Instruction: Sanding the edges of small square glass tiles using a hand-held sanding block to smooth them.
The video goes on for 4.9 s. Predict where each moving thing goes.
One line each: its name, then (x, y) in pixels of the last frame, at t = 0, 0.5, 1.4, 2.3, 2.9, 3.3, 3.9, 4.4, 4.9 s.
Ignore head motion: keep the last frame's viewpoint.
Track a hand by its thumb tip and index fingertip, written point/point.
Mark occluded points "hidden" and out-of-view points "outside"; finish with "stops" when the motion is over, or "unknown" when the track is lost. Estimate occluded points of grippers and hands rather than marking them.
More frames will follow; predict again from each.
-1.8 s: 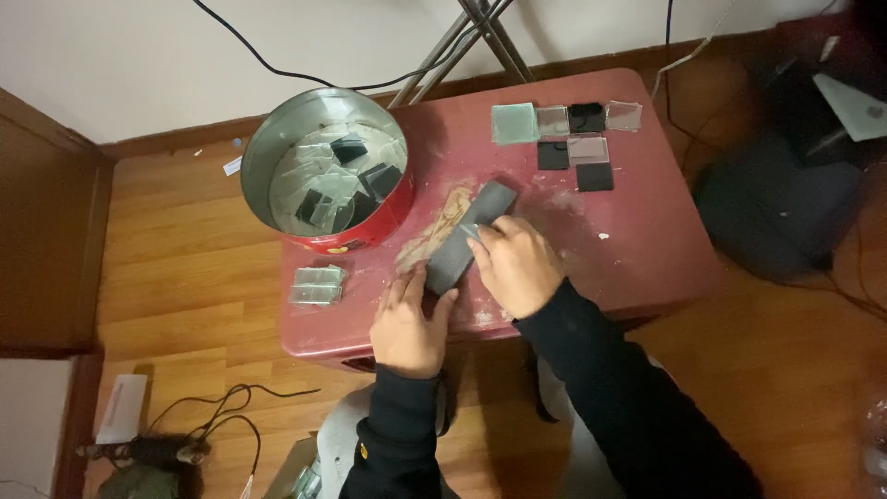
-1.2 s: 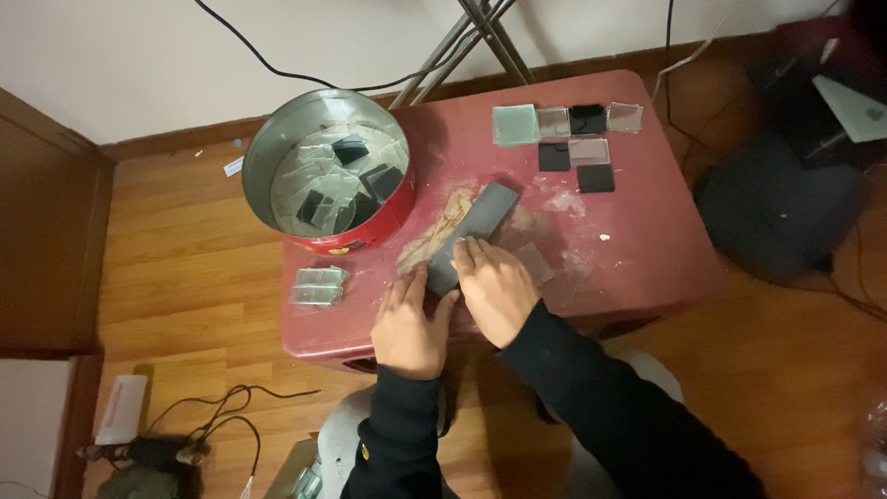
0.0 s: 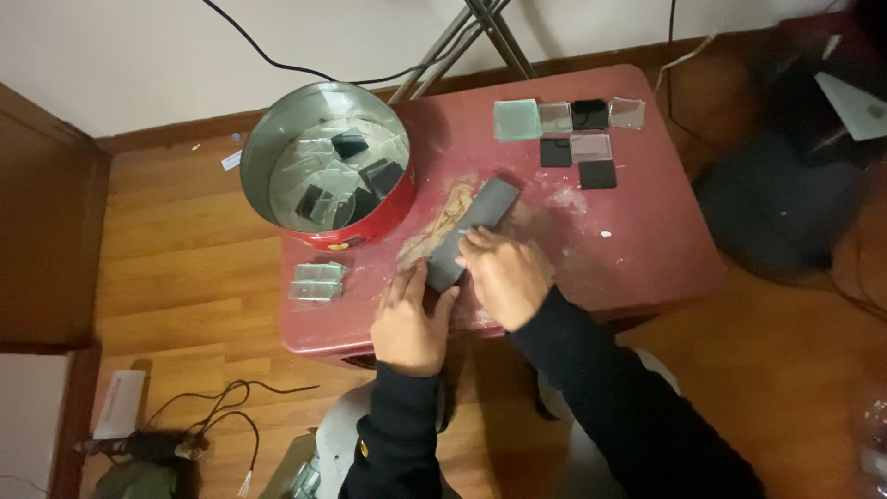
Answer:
small clear square glass tile: (468, 237) (464, 236) (463, 232) (462, 236) (458, 244) (457, 245) (455, 243) (449, 249) (459, 238)
right hand: (463, 259)/(456, 241) (455, 254)/(457, 236) (451, 255)/(456, 236) (450, 257)/(454, 242) (448, 266)/(453, 251) (443, 265)/(448, 249) (443, 266)/(446, 247) (438, 271)/(441, 253) (449, 262)/(453, 248)

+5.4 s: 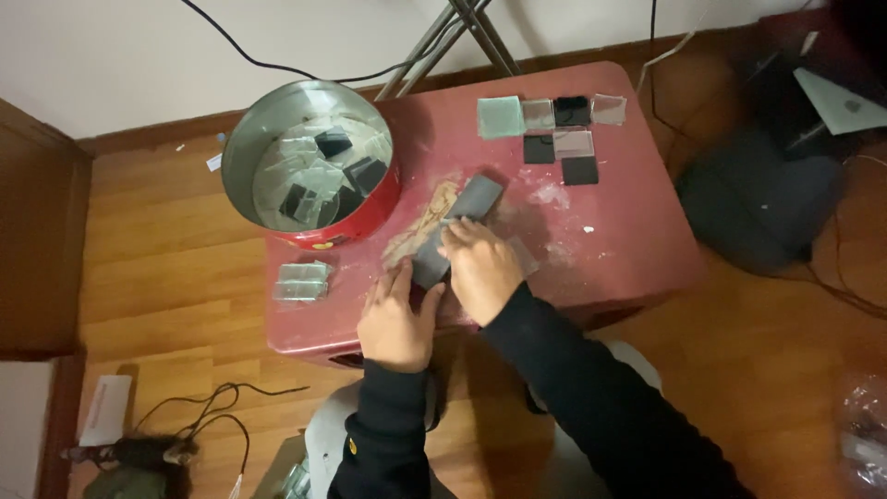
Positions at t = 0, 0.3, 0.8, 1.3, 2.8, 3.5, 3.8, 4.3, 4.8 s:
small clear square glass tile: (449, 226) (455, 221) (451, 224) (442, 233) (442, 242) (441, 243) (444, 239) (441, 239) (437, 238)

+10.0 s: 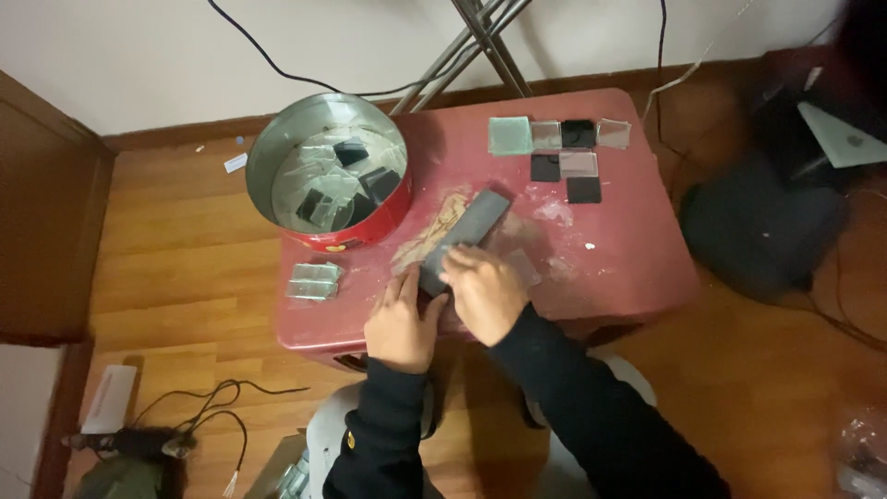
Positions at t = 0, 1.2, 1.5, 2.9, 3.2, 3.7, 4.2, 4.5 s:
small clear square glass tile: (449, 254) (457, 245) (456, 247) (461, 242) (456, 244) (462, 238) stops
right hand: (438, 275)/(440, 261) (444, 267)/(451, 253) (443, 267)/(448, 252) (453, 263)/(454, 251) (445, 267)/(448, 252) (451, 256)/(453, 243) stops

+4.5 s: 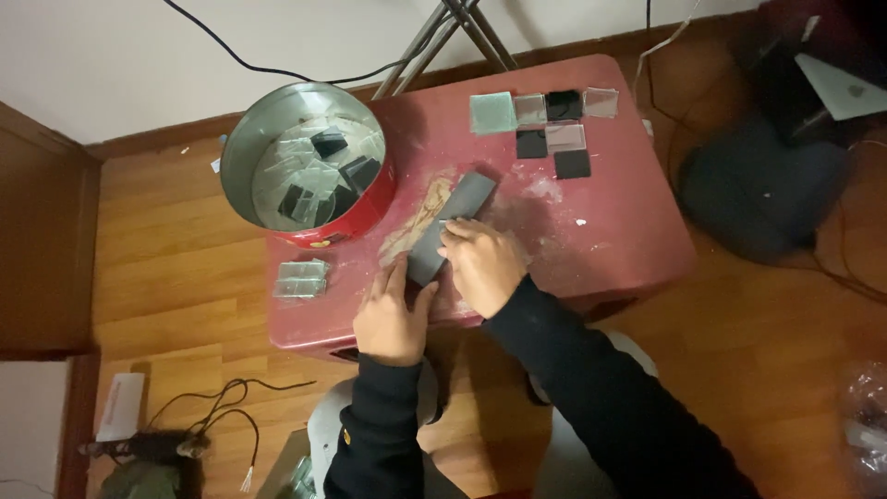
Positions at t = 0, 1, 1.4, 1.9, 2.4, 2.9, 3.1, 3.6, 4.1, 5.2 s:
small clear square glass tile: (449, 226) (446, 221) (443, 223) (446, 217) (438, 230) (436, 235) (442, 225) (443, 222) (432, 240) (440, 222)
right hand: (437, 247)/(439, 232) (435, 243)/(438, 231) (431, 246)/(434, 233) (433, 238)/(438, 227) (427, 253)/(432, 240) (423, 256)/(427, 244) (430, 248)/(433, 234) (430, 244)/(434, 232) (423, 252)/(423, 244) (431, 232)/(441, 224)

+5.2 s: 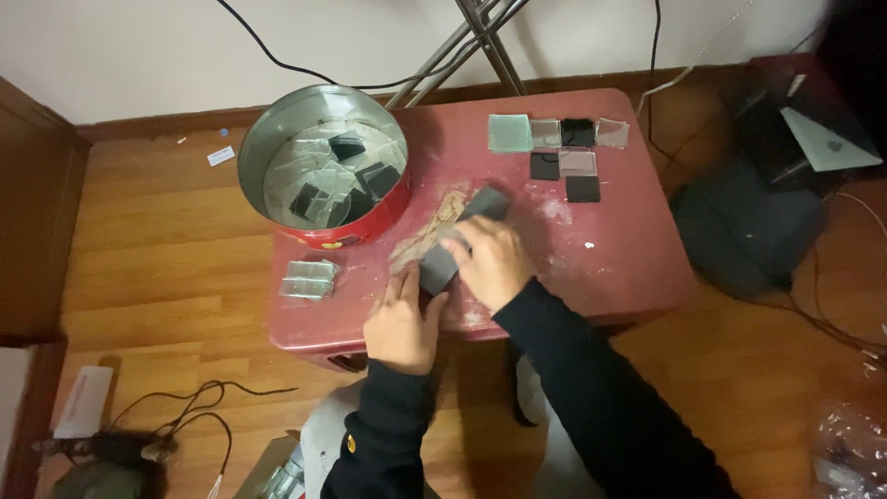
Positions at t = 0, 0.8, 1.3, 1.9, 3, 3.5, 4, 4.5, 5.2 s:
small clear square glass tile: (452, 233) (446, 249) (455, 233) (464, 227) (466, 227) (470, 241) (466, 251) (457, 245) (457, 250)
left hand: (446, 299)/(414, 269) (447, 297)/(416, 268) (447, 296)/(415, 268) (445, 296)/(414, 269) (454, 283)/(420, 259) (451, 294)/(418, 265) (447, 292)/(416, 264) stops
right hand: (443, 242)/(452, 235) (431, 253)/(442, 247) (442, 238)/(454, 236) (452, 239)/(455, 202) (457, 249)/(461, 229) (458, 253)/(459, 247) (452, 260)/(453, 256) (446, 256)/(448, 245) (446, 260)/(448, 255)

